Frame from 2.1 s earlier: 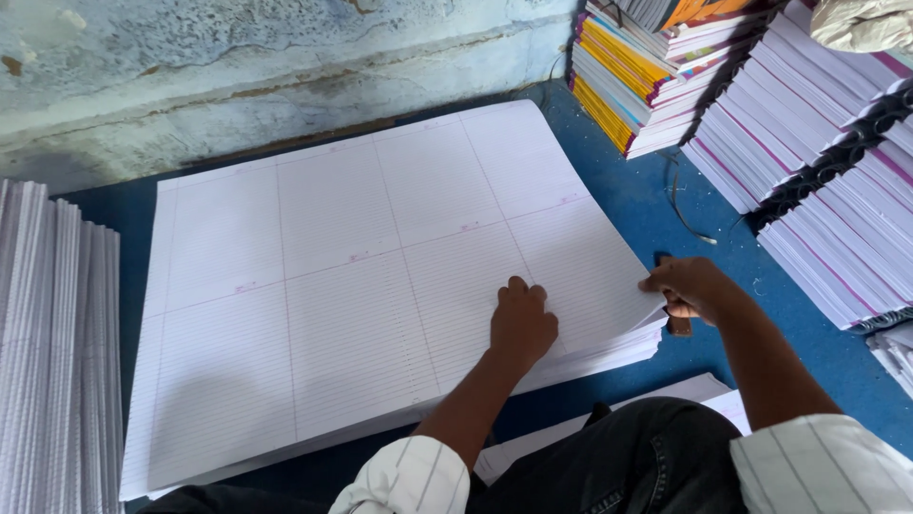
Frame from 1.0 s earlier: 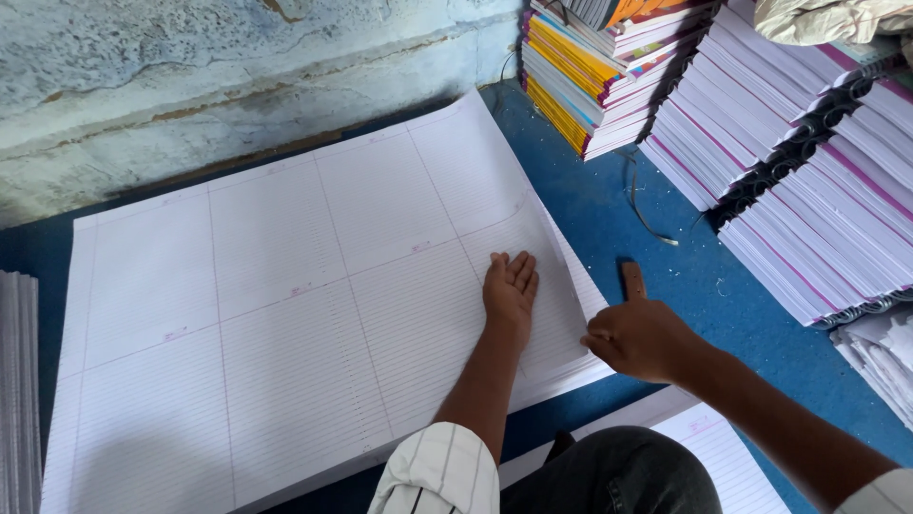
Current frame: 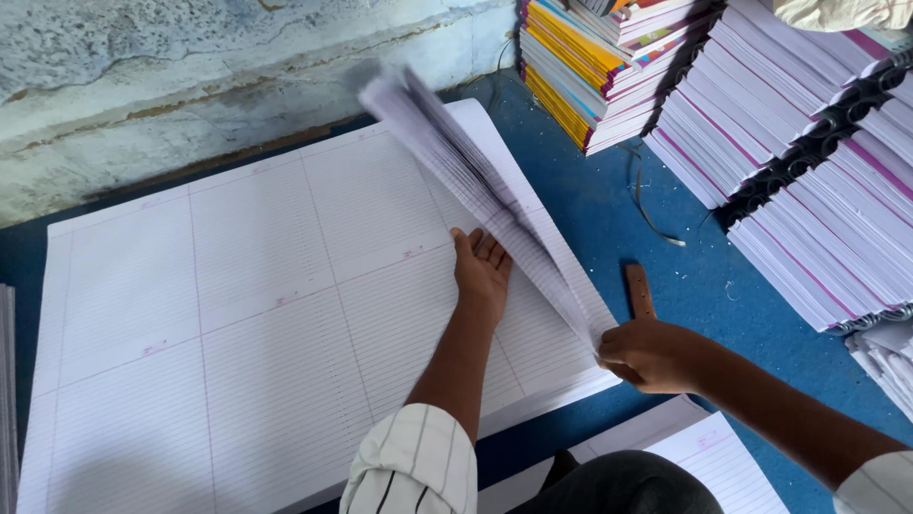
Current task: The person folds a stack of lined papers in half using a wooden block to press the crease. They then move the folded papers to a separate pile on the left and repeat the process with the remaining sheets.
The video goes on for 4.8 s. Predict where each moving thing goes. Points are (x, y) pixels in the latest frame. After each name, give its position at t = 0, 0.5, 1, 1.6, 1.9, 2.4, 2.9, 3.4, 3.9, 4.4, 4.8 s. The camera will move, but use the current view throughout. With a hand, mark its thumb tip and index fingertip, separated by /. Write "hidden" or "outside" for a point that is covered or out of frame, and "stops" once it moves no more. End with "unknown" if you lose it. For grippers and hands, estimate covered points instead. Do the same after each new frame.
left hand: (455, 229)/(482, 231) (454, 220)/(476, 223) (517, 216)/(481, 217) (511, 219)/(487, 215) (513, 231)/(464, 203) (521, 219)/(505, 216) (521, 224)/(507, 215) (510, 232)/(480, 202) (521, 223)/(508, 217) (514, 228)/(519, 230) (511, 225)/(519, 232)
right hand: (608, 373)/(601, 365) (610, 376)/(604, 369) (610, 376)/(603, 369) (608, 375)/(610, 369) (609, 375)/(606, 368) (608, 374)/(604, 368) (610, 375)/(607, 369) (610, 377)/(606, 370) (608, 376)/(604, 370) (609, 375)/(603, 372) (613, 366)/(633, 363)

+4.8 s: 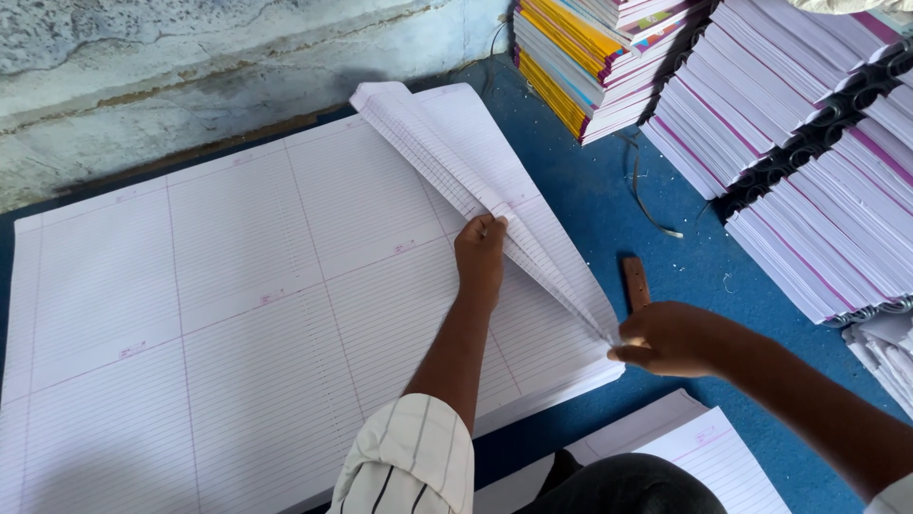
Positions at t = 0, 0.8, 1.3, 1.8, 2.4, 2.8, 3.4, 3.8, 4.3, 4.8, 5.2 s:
batch of large lined paper sheets: (317, 286) (311, 288) (313, 287) (314, 288) (279, 298) (266, 311) (242, 318) (209, 333) (172, 344) (156, 350) (158, 350)
left hand: (504, 220)/(512, 226) (501, 221)/(486, 201) (491, 217)/(464, 201) (499, 205)/(503, 212) (416, 222)/(409, 236) (332, 269)/(325, 281) (192, 349)/(185, 355) (127, 379)/(116, 386) (41, 410)/(24, 417) (13, 417)/(3, 423) (16, 414)/(6, 424)
right hand: (611, 362)/(631, 359) (539, 212)/(544, 223) (559, 234)/(559, 239) (543, 226)/(559, 235) (414, 256)/(437, 259) (389, 275)/(414, 278) (346, 296)/(375, 246) (304, 316)/(323, 260) (266, 325)/(292, 265) (255, 325)/(281, 267) (254, 318)/(277, 269)

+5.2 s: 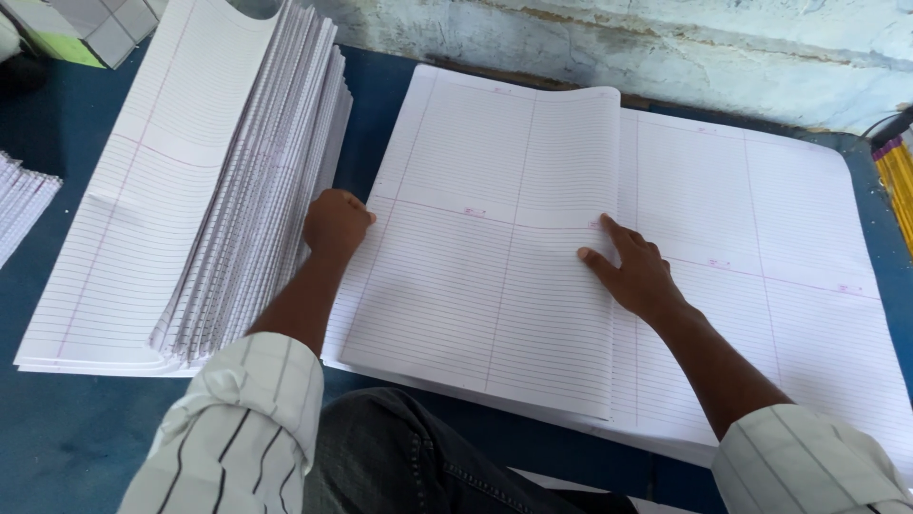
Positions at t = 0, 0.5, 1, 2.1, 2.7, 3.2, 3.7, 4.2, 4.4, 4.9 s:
left hand: (373, 215)/(362, 217) (371, 216)/(365, 219) (366, 213)/(363, 217) (545, 277)/(530, 238) (540, 281)/(531, 222) (532, 284)/(542, 223) stops
right hand: (583, 251)/(607, 220) (590, 234)/(612, 209) (575, 250)/(601, 211) (576, 257)/(583, 231) (624, 240)/(627, 228) (801, 309)/(805, 305) outside (881, 452)/outside (895, 432)/outside (910, 316)/outside

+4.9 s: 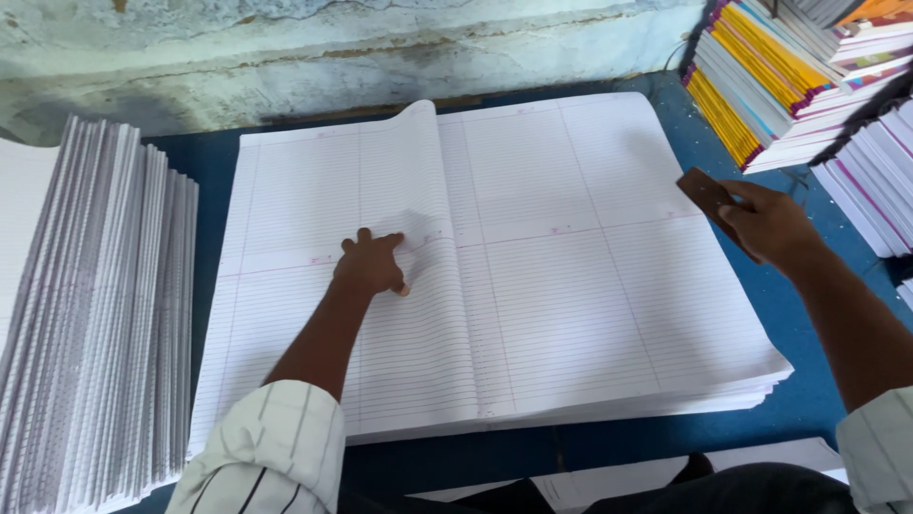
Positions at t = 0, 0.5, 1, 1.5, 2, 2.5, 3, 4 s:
flat brown wooden block: (722, 214) (542, 223) (436, 274) (455, 297) (457, 256) (450, 206) (447, 159) (440, 121)
right hand: (721, 211)/(719, 185) (551, 238)/(548, 214) (463, 275)/(438, 257) (469, 305)/(456, 281) (474, 270)/(464, 246) (465, 220)/(459, 197) (461, 177)/(458, 157) (452, 136)/(455, 115)

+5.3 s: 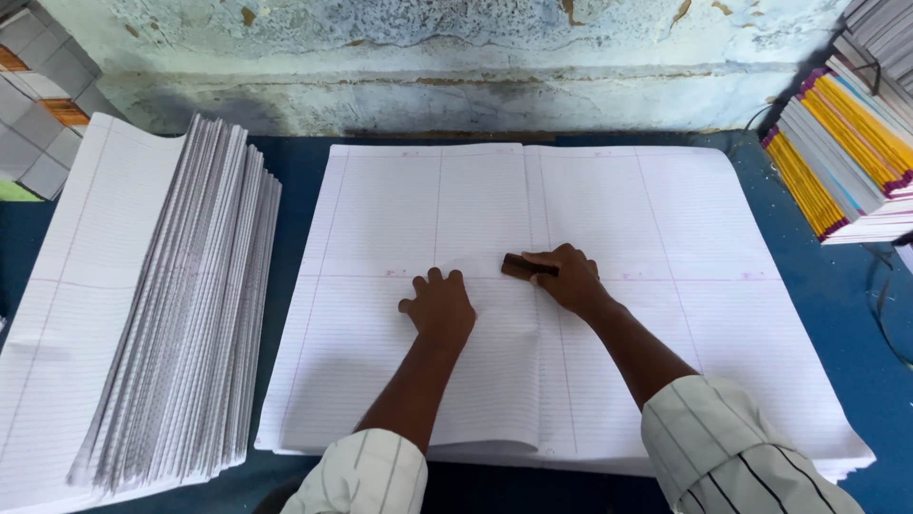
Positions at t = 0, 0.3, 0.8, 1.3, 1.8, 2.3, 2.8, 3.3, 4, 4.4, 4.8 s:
batch of large lined paper sheets: (417, 283) (416, 283) (416, 284) (414, 286) (415, 285) (415, 283) (414, 283) (414, 283) (418, 285) (421, 285) (446, 282)
flat brown wooden block: (539, 271) (543, 305) (553, 360) (562, 412) (570, 436) (576, 422) (683, 335) (710, 336) stops
left hand: (463, 312)/(452, 294) (467, 315)/(455, 290) (470, 316)/(454, 289) (471, 318)/(454, 289) (474, 319)/(453, 285) (472, 318)/(451, 285) (473, 318)/(452, 283) (472, 318)/(451, 285) (450, 314)/(430, 294) (390, 316)/(378, 296) (381, 313)/(357, 295)
right hand: (532, 281)/(522, 257) (535, 311)/(524, 287) (549, 361)/(528, 338) (557, 407)/(530, 387) (567, 434)/(540, 415) (574, 411)/(547, 397) (673, 321)/(672, 291) (706, 326)/(714, 312) (569, 291)/(581, 277) (519, 284)/(536, 284) (543, 271)/(546, 279)

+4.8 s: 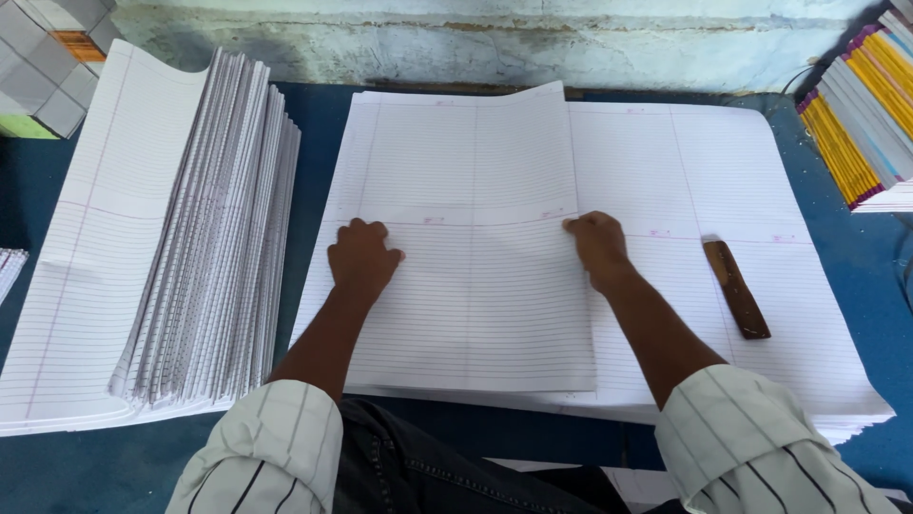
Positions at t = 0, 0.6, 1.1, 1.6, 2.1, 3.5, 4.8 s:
batch of large lined paper sheets: (469, 230) (553, 238) (554, 240) (531, 233) (522, 234) (510, 232) (511, 235)
left hand: (403, 257)/(380, 239) (438, 249)/(422, 245) (455, 242)/(442, 239) stops
right hand: (566, 221)/(568, 231) (664, 230)/(668, 237) (623, 209)/(637, 221) (592, 236)/(599, 213) (554, 241)/(574, 210) (512, 247)/(533, 216) (503, 254)/(528, 222)

